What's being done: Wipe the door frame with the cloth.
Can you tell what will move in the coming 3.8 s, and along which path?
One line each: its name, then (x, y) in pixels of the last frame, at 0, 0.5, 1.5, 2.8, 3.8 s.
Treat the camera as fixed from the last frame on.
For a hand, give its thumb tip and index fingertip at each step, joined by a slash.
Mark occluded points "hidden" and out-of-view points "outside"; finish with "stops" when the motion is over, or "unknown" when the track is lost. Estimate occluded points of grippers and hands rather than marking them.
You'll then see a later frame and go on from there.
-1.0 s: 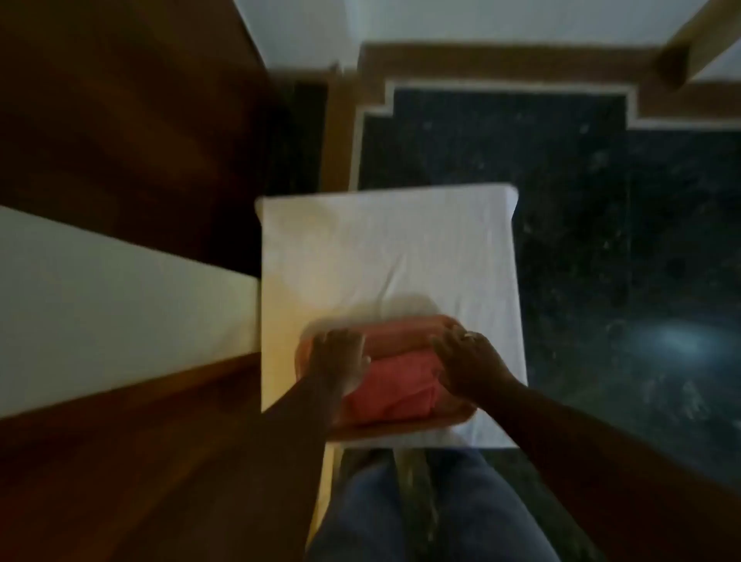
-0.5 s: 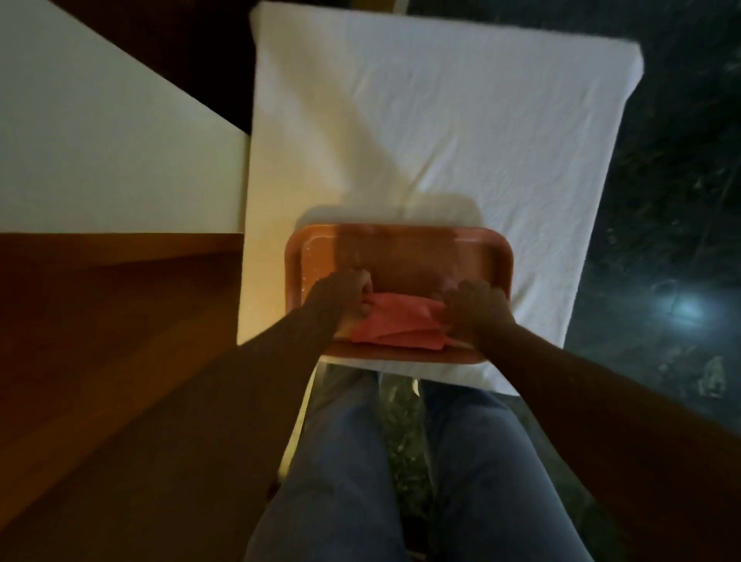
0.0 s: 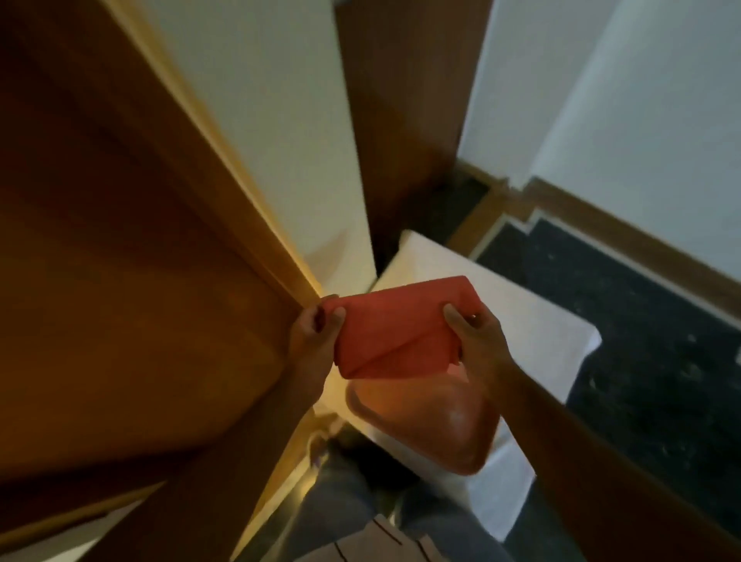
red cloth: (399, 329) outside outside hidden hidden
left hand: (345, 306)/(339, 302) outside unknown
right hand: (441, 301)/(448, 297) outside outside unknown

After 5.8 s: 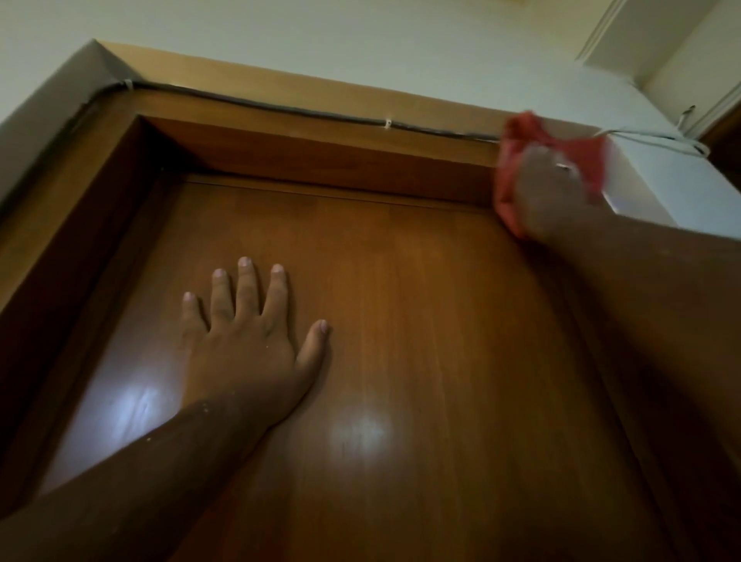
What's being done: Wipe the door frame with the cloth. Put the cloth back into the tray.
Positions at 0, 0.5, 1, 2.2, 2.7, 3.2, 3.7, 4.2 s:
red cloth: hidden hidden (568, 197) outside hidden hidden hidden hidden
left hand: (323, 319)/(276, 262) (321, 319)/(274, 266) (407, 394)/(361, 334) outside outside unknown

